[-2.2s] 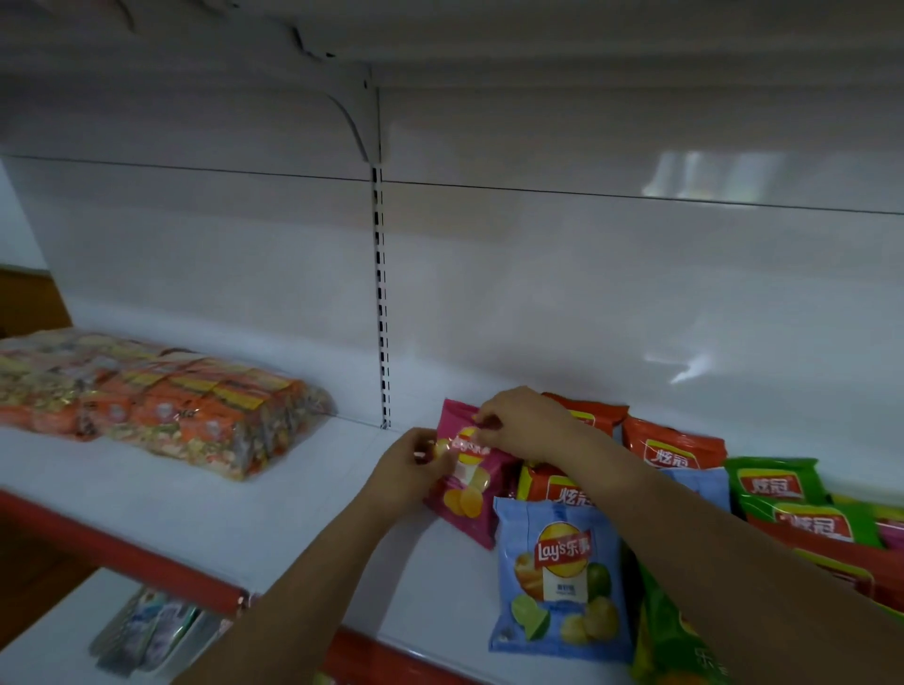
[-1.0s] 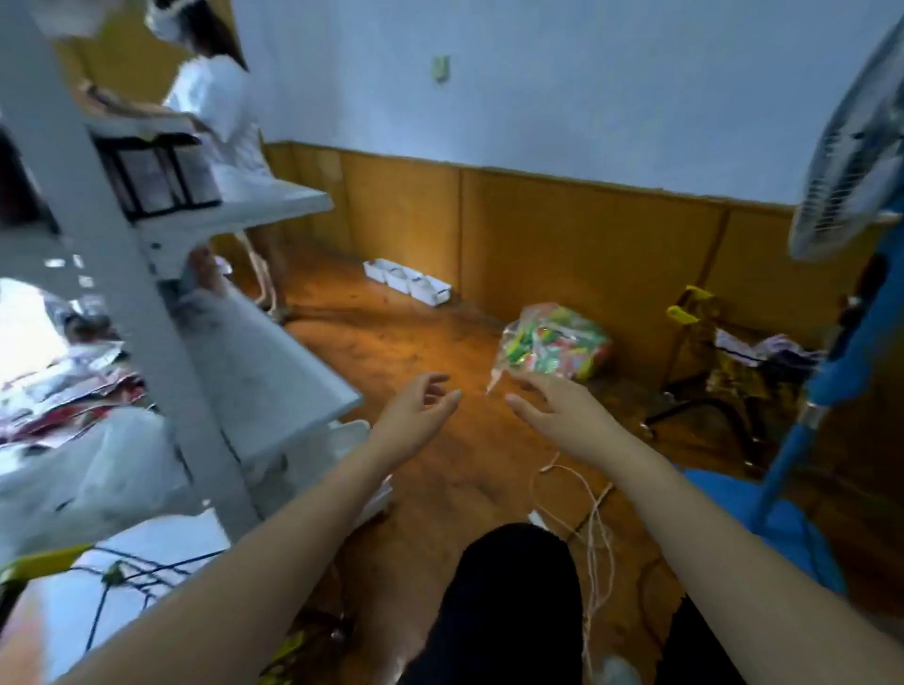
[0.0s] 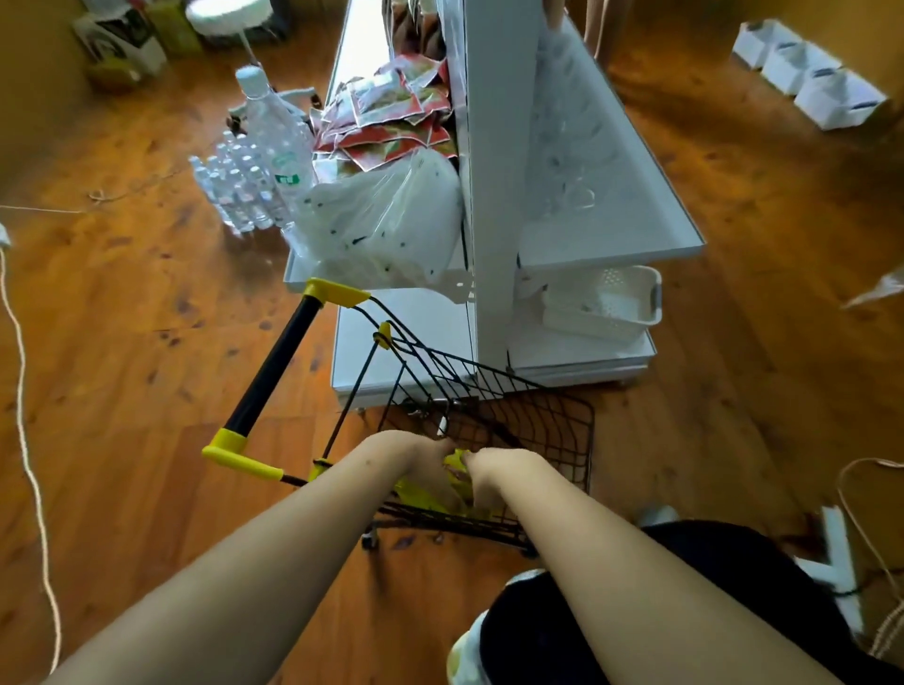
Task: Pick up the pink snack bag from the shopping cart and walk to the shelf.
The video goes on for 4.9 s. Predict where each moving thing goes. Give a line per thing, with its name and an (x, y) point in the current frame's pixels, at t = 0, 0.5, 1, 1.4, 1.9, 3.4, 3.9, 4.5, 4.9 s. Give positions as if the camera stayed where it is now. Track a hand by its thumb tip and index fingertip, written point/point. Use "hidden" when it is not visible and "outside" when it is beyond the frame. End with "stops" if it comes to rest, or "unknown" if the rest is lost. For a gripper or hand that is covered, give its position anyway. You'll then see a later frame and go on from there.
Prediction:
pair of yellow snack bags: (441, 484) (453, 485) (466, 470) (488, 412) (497, 395) hidden hidden hidden hidden
left hand: (458, 506)/(455, 438) (423, 506)/(449, 438) (447, 450)/(452, 424) (476, 383)/(469, 363) (510, 428)/(470, 370) unknown
right hand: (479, 507)/(468, 459) (483, 482)/(473, 475) (476, 440)/(473, 446) (461, 396)/(491, 380) (482, 370)/(509, 372) unknown

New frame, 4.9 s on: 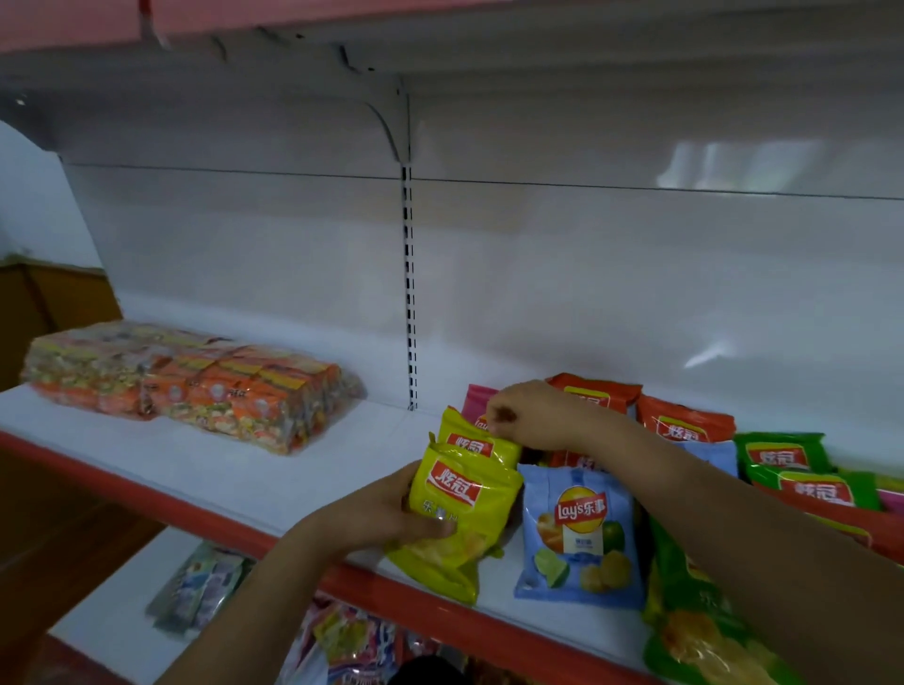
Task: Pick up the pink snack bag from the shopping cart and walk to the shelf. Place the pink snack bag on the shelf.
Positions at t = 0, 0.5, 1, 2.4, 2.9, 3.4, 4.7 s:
left hand: (452, 526)/(455, 469) (490, 499)/(477, 459) (619, 601)/(607, 473) (612, 574)/(622, 527) (703, 593)/(676, 512) (718, 625)/(686, 506) outside
right hand: (492, 424)/(499, 429) (493, 427)/(497, 421) (608, 444)/(610, 436) (706, 548)/(698, 513) (589, 464)/(593, 448) (591, 441)/(589, 438) (880, 543)/(871, 512)

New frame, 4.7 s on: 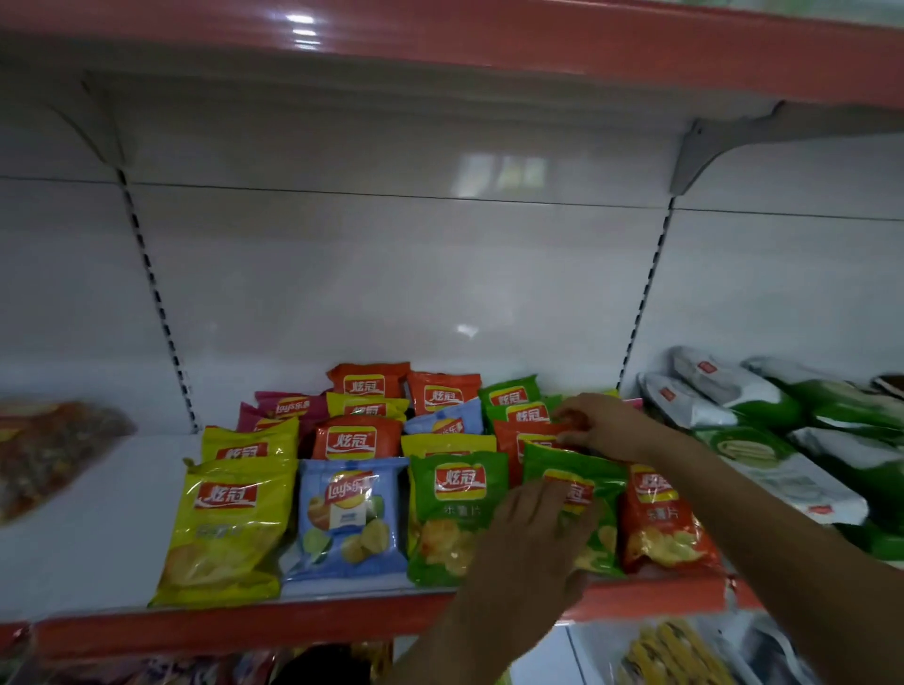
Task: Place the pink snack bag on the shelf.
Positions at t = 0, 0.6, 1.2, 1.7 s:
left hand: (590, 600)/(594, 519) (600, 555)/(579, 478) (664, 580)/(669, 489) (596, 503)/(575, 418)
right hand: (555, 440)/(554, 421) (572, 406)/(570, 394) (611, 421)/(619, 421) (783, 334)/(733, 311)

